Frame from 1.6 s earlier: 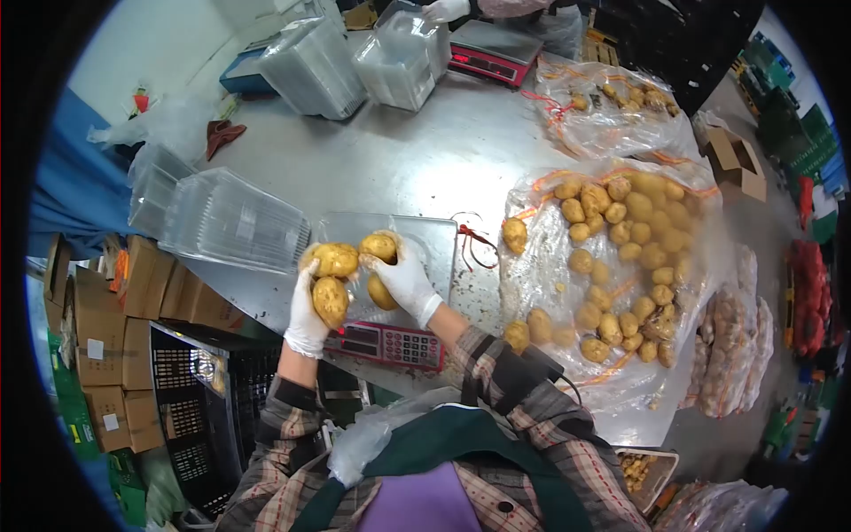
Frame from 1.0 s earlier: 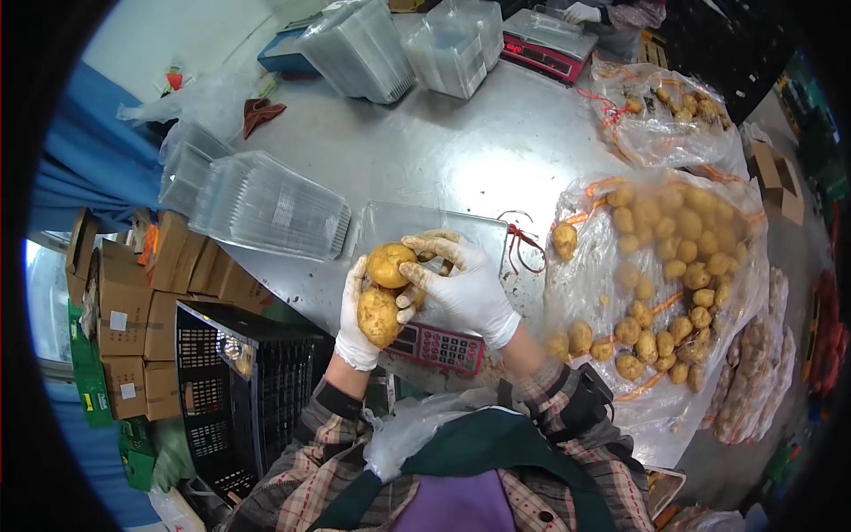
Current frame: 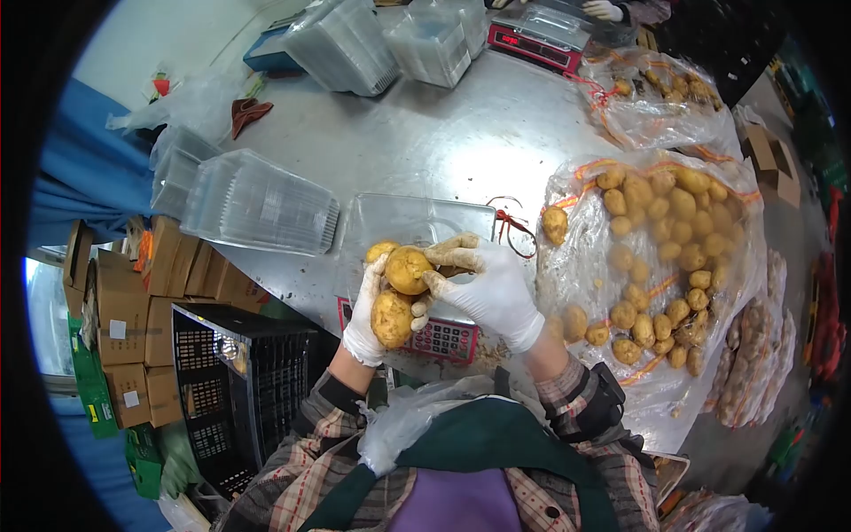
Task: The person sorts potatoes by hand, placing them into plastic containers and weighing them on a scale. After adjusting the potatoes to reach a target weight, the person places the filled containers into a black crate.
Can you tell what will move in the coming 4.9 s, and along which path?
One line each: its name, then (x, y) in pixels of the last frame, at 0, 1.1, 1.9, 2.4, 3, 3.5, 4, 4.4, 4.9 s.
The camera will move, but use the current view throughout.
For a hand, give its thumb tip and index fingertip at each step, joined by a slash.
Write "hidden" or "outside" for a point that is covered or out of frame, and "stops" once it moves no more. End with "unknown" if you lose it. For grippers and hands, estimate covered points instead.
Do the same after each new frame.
speckled oval potato: (391, 319) (395, 334) (378, 287) (367, 279) stops
oblong yellow potato: (407, 270) (414, 283) (385, 246) (392, 247) (398, 242) (599, 347) (644, 330) stops
oblong brownish potato: hidden hidden (409, 274) (409, 274) (405, 281) (523, 321) (549, 326) (628, 351) (628, 351)
left hand: (379, 253)/(424, 258) (395, 264)/(446, 281) (365, 259)/(362, 237) (309, 249)/(311, 241) (417, 288)/(389, 269) (533, 340)/(523, 301) (571, 358)/(573, 312) (560, 352)/(571, 319) (636, 207)/(636, 197)
right hand: (432, 277)/(431, 257) (437, 285)/(441, 265) (530, 292)/(526, 289) (504, 279)/(501, 269) (401, 258)/(404, 219) (625, 351)/(600, 330) (643, 382)/(656, 352) (686, 437)/(685, 425) (708, 293)/(711, 283)

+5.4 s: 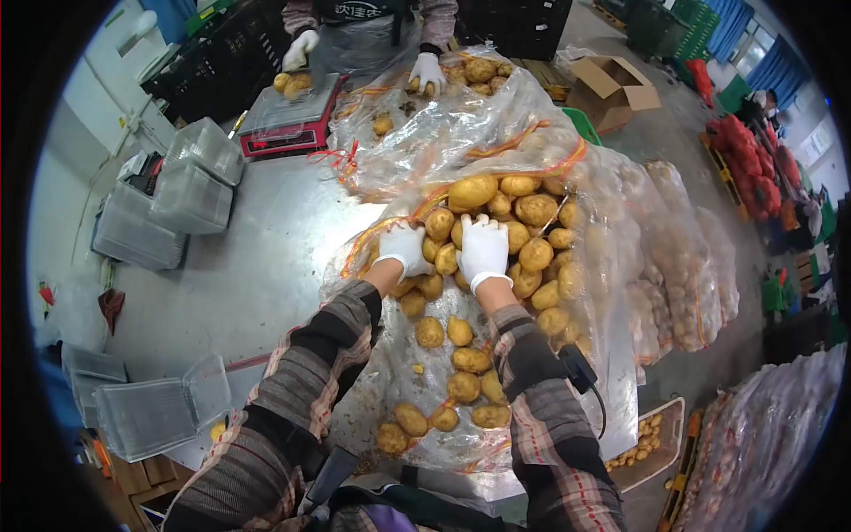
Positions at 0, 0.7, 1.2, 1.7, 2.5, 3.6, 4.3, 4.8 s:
clear plastic clamshell container: (215, 399) (215, 399) (215, 399) (215, 399) (232, 438) (240, 427) (244, 422) (192, 502)
small round potato: (224, 430) (224, 430) (224, 430) (224, 430) (224, 430) (224, 430) (220, 429) (191, 519)
speckled oval potato: (219, 432) (219, 432) (219, 432) (219, 432) (219, 432) (219, 432) (234, 451) outside
very large potato: (472, 192) (380, 403) (453, 380) stops
long tapered potato: hidden (463, 367) (341, 445) (238, 437) (238, 437) (238, 437) (247, 415) (175, 493)
left hand: (428, 271)/(418, 230) (357, 400)/(384, 378) (299, 470)/(302, 441) (183, 508)/(180, 495) (211, 480)/(222, 475) (229, 479)/(227, 479) (192, 416)/(196, 413) outside/(181, 526)
right hand: (463, 249)/(469, 223) (456, 398)/(473, 370) (313, 492)/(315, 444) (230, 470)/(238, 431) (224, 431)/(227, 404) (268, 435)/(267, 430) (281, 468)/(282, 454) (214, 512)/(213, 496)

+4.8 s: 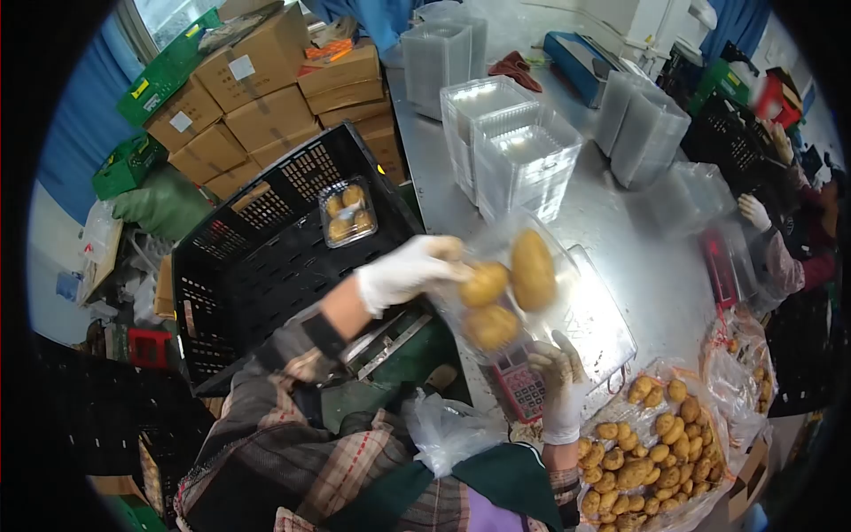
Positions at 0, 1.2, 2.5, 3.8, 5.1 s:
clear plastic clamshell container: hidden (526, 160) (510, 134) (572, 329) (572, 329)
very large potato: (636, 473) (636, 473) (636, 473) (636, 473) (670, 474)
large round potato: hidden hidden hidden (593, 473) (593, 449)
left hand: (465, 275)/(467, 265) (539, 149)/(533, 145) (526, 136)/(526, 137) (603, 497)/(639, 478) (624, 442)/(618, 456)
right hand: (564, 355)/(557, 337) (548, 414)/(547, 404) (588, 465)/(587, 456) (621, 480)/(611, 458) (676, 480)/(677, 477)

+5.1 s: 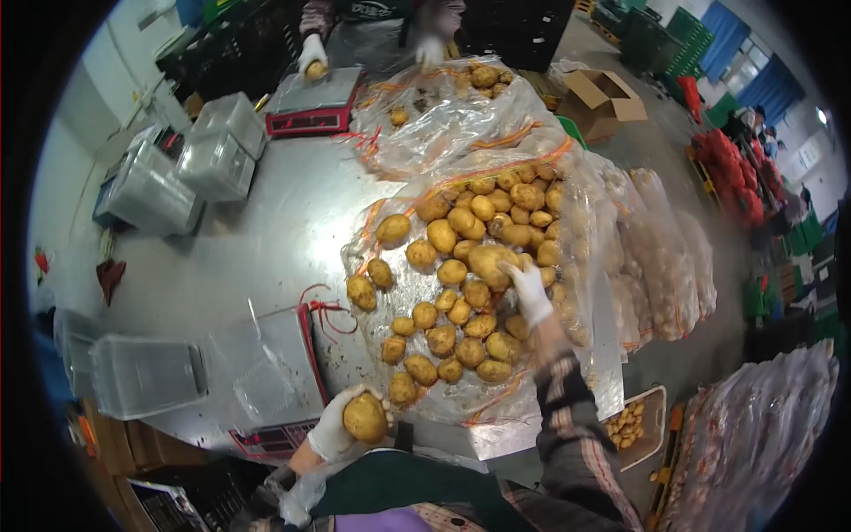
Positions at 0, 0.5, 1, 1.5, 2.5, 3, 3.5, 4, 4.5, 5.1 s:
clear plastic clamshell container: (263, 379) (263, 379) (263, 379) (263, 379) (263, 379) (259, 380) (266, 379) (155, 506) outside hidden
very large potato: (493, 266) (378, 399) (346, 426) (305, 431) (260, 388) (260, 388) (265, 389) (162, 521) outside hidden
large round potato: (364, 418) (372, 449) (342, 456) (310, 474) (236, 401) (233, 401) (244, 397) (145, 508) outside hidden
left hand: (361, 388)/(378, 398) (376, 426)/(372, 389) (351, 460)/(321, 419) (277, 446)/(317, 451) (218, 420)/(211, 404) (224, 434)/(234, 423) (243, 429)/(246, 428) unknown
right hand: (500, 266)/(503, 255) (387, 432)/(379, 377) (347, 450)/(335, 400) (325, 444)/(314, 416) (276, 392)/(267, 373) (246, 331)/(246, 312) (304, 387)/(302, 387) (213, 520)/(187, 492) (231, 471)/(229, 459) (282, 474)/(281, 460)

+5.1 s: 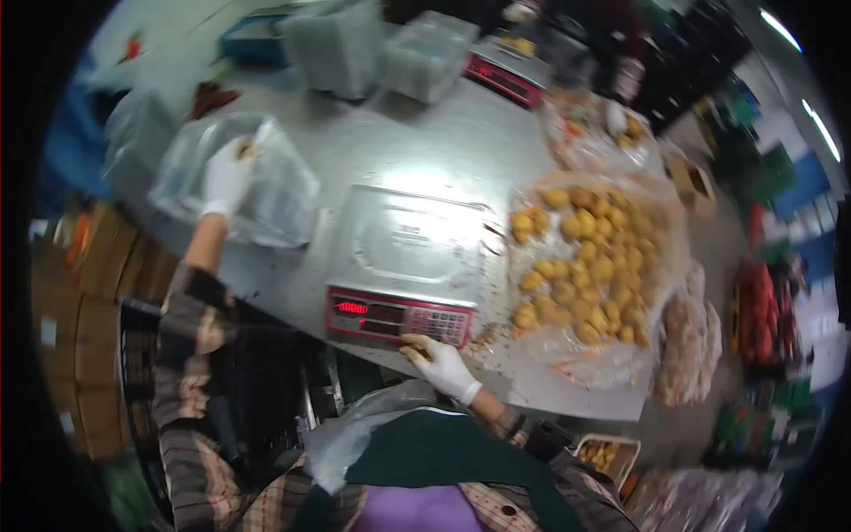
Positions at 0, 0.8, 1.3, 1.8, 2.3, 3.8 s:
clear plastic clamshell container: (233, 166) (256, 174) (393, 241) (392, 233) stops
large oval yellow potato: hidden (586, 224) (586, 224) (586, 224) (596, 213) (567, 261)
smooth yellow potato: hidden hidden hidden (630, 233) (630, 217) (617, 290)
left hand: (249, 150)/(246, 143) (312, 189)/(313, 186) (490, 291)/(498, 276) (595, 226)/(599, 209) (606, 218)/(604, 207) (580, 216)/(593, 240)
right hand: (408, 352)/(407, 338) (543, 327)/(540, 319) (605, 292)/(614, 285) (617, 236)/(626, 230) (631, 217)/(631, 211) (634, 268)/(603, 255)

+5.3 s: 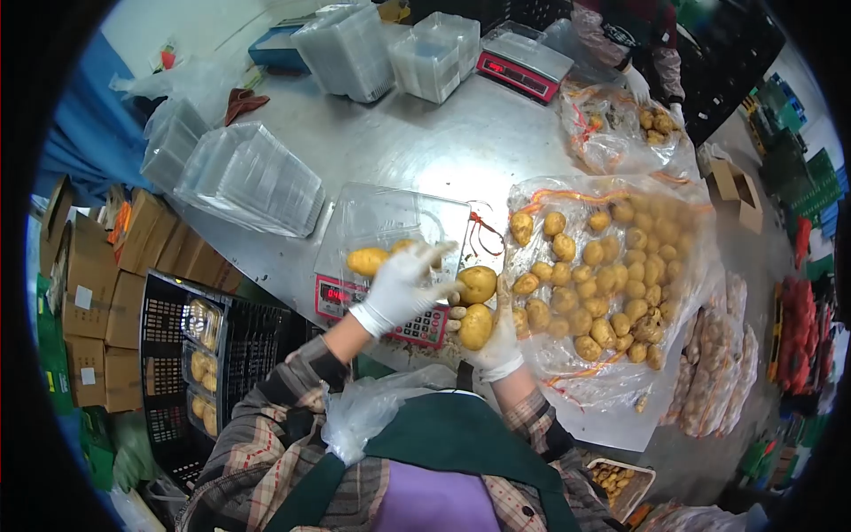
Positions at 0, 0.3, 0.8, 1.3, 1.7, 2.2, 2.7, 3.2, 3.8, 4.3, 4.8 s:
clear plastic clamshell container: (379, 246) (379, 246) (379, 246) (393, 352) (385, 332) (386, 239) (374, 254) (374, 254) (372, 256) (370, 260) (304, 249)
large oval yellow potato: (368, 261) (368, 261) (363, 297) (360, 326) (358, 344) (369, 229) (356, 263) (356, 263) (356, 263) (360, 267) (292, 261)
round brownish potato: (404, 250) (404, 250) (388, 300) (380, 327) (376, 341) (398, 229) (385, 231) (374, 234) (374, 234) (374, 234) (306, 221)
oval spotted potato: (476, 283) (465, 295) (446, 302) (440, 314) (426, 284) (471, 222) (376, 227) (393, 265) (393, 265) (397, 267) (328, 259)
smooth yellow potato: (476, 327) (464, 337) (447, 340) (441, 346) (428, 322) (476, 261) (370, 262) (407, 247) (446, 232) (445, 304) (388, 306)
left hand: (451, 281)/(449, 246) (450, 301)/(457, 278) (347, 264)/(350, 259) (364, 356)/(362, 335) (347, 321)/(355, 324) (332, 255)/(323, 250) (281, 268)/(286, 263) (267, 264)/(275, 259) (329, 266)/(338, 262) (333, 277)/(340, 278) (270, 282)/(267, 277)
right hand: (506, 280)/(465, 280) (492, 286)/(450, 290) (465, 291)/(434, 305) (445, 307)/(429, 316) (436, 277)/(415, 284) (464, 229)/(478, 210) (369, 243)/(386, 204) (445, 216)/(452, 212) (430, 200)/(436, 189) (432, 277)/(430, 276) (374, 280)/(377, 271)

